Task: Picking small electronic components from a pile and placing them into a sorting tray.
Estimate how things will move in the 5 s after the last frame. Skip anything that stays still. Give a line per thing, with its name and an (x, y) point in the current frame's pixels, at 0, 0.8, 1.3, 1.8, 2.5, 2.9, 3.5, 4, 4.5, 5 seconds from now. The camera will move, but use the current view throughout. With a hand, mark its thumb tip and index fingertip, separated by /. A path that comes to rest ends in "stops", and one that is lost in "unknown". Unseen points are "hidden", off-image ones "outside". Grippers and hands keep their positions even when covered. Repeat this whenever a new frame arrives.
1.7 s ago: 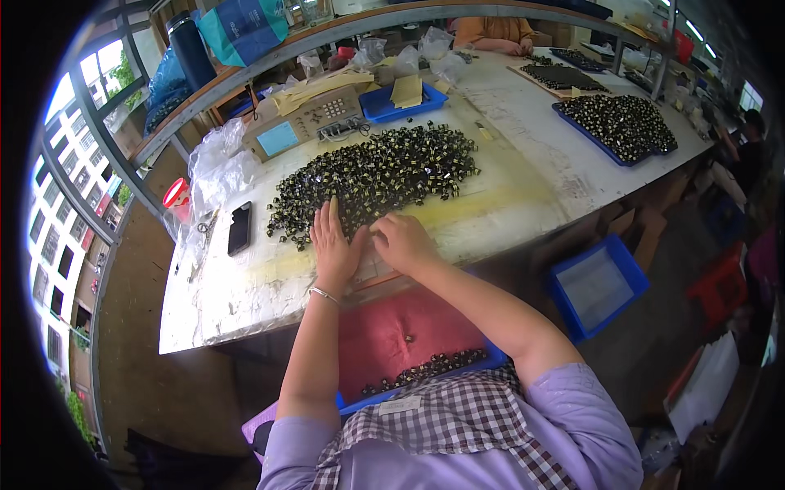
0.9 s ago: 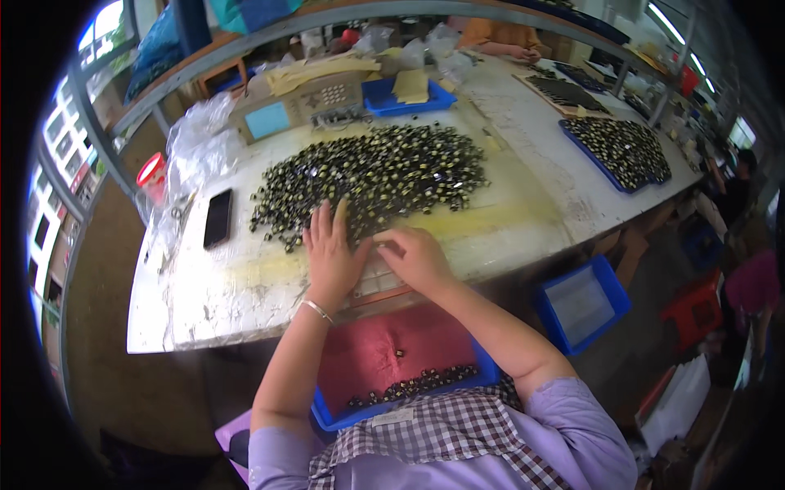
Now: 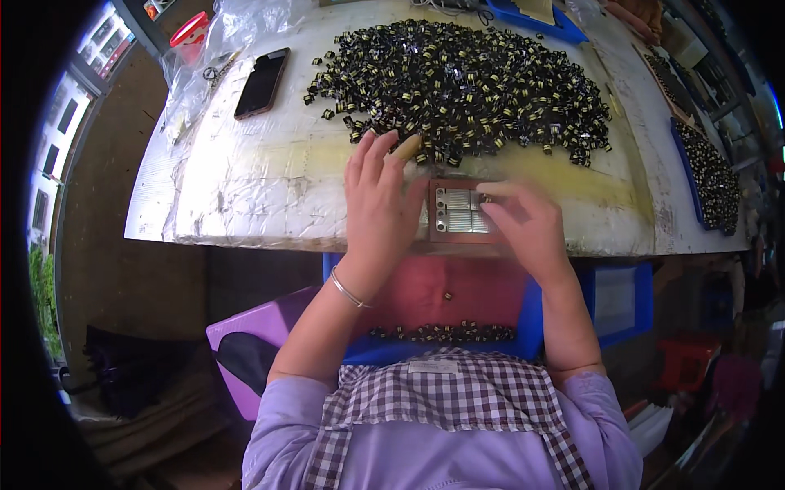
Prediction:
small black and yellow component: (483, 198) (469, 206) hidden hidden hidden hidden hidden hidden hidden hidden
left hand: (421, 177)/(413, 134) (429, 171)/(423, 159) (429, 182)/(428, 165) (422, 172)/(418, 159) (480, 217)/(481, 202) (452, 193)/(460, 175) (422, 170)/(420, 148) (418, 180)/(417, 166) (475, 211)/(483, 197) (471, 212)/(479, 199)
right hand: (489, 206)/(487, 189) (482, 214)/(477, 200) (486, 219)/(482, 205) (485, 206)/(484, 190) (502, 200)/(503, 178) (486, 211)/(482, 194) (484, 215)/(479, 199) (477, 214)/(476, 197) (496, 196)/(493, 175) (494, 198)/(493, 182)

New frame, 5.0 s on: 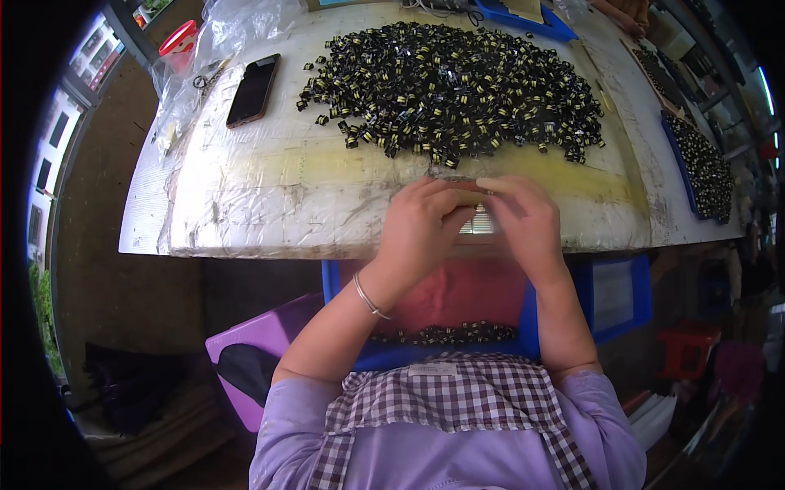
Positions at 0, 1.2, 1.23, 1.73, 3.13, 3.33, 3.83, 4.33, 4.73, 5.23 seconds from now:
left hand: (469, 212)/(475, 199) (402, 143)/(397, 131) (404, 146)/(400, 133) (430, 200)/(419, 199) (459, 198)/(458, 189) (389, 149)/(377, 140) (409, 168)/(402, 160) (416, 178)/(411, 166) (443, 204)/(437, 194) (471, 218)/(469, 208)
right hand: (490, 197)/(489, 182) (477, 216)/(473, 201) (478, 216)/(474, 201) (496, 165)/(502, 158) (491, 213)/(481, 195) (482, 218)/(474, 202) (485, 218)/(477, 205) (485, 205)/(483, 190) (494, 184)/(491, 167) (495, 198)/(492, 175)

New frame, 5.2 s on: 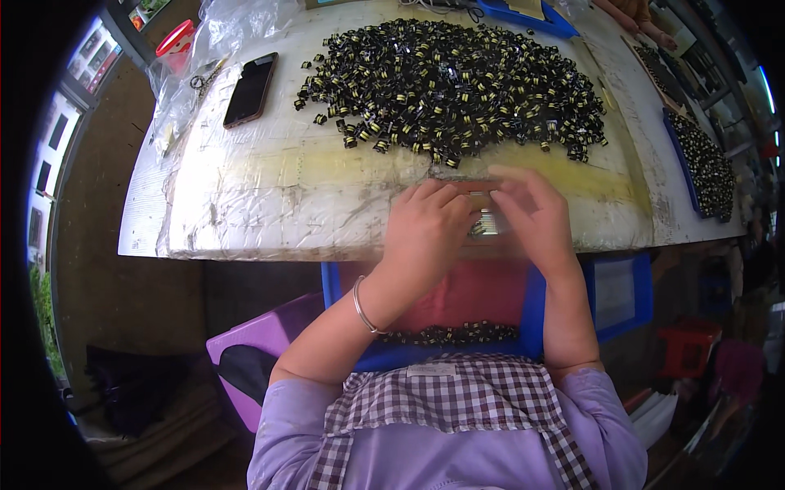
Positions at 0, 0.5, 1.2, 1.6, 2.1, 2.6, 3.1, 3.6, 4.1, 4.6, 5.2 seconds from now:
small black and yellow component: hidden hidden hidden (495, 174) (473, 208) (470, 207) hidden hidden hidden hidden hidden
small black and yellow component: hidden hidden hidden hidden hidden hidden hidden (493, 191) (469, 208) hidden hidden
left hand: (474, 218)/(472, 208) (468, 195)/(475, 178) (445, 175)/(441, 163) (454, 203)/(445, 190) (456, 212)/(454, 199) (458, 206)/(453, 194) (471, 217)/(472, 202) (476, 212)/(478, 200) (436, 182)/(429, 172) (427, 178)/(429, 160) (422, 186)/(408, 181)
right hand: (499, 197)/(495, 173) (490, 209)/(489, 190) (476, 196)/(475, 180) (496, 180)/(496, 155) (481, 216)/(479, 203) (483, 214)/(479, 200) (512, 189)/(511, 171) (501, 197)/(497, 180) (482, 214)/(478, 201) (485, 217)/(478, 202) (476, 216)/(476, 201)

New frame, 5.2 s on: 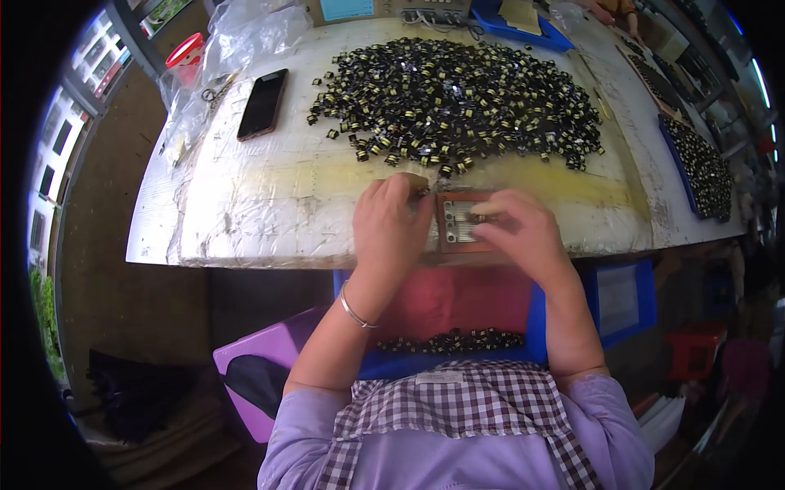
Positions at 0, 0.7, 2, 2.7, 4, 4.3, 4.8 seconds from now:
small black and yellow component: hidden hidden hidden (532, 164) (476, 219) (474, 218) hidden
left hand: (430, 199)/(417, 193) (479, 226)/(481, 212) (457, 185)/(452, 175) (452, 197)/(449, 178) (464, 176)/(463, 159) (468, 181)/(455, 177) (456, 210)/(453, 194)
right hand: (482, 226)/(482, 211) (507, 204)/(509, 182) (487, 226)/(483, 217) (530, 174)/(536, 160) (485, 225)/(480, 214) (484, 225)/(484, 212) (477, 226)/(475, 215)

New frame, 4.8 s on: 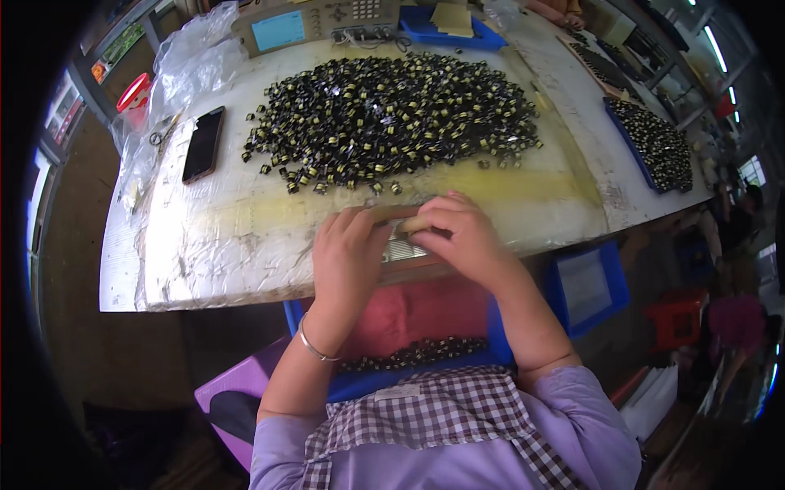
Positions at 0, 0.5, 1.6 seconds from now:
left hand: (389, 227)/(384, 212) (370, 225)/(361, 216) (371, 223)/(368, 208)
right hand: (414, 240)/(411, 229) (411, 241)/(410, 227) (463, 171)/(473, 156)

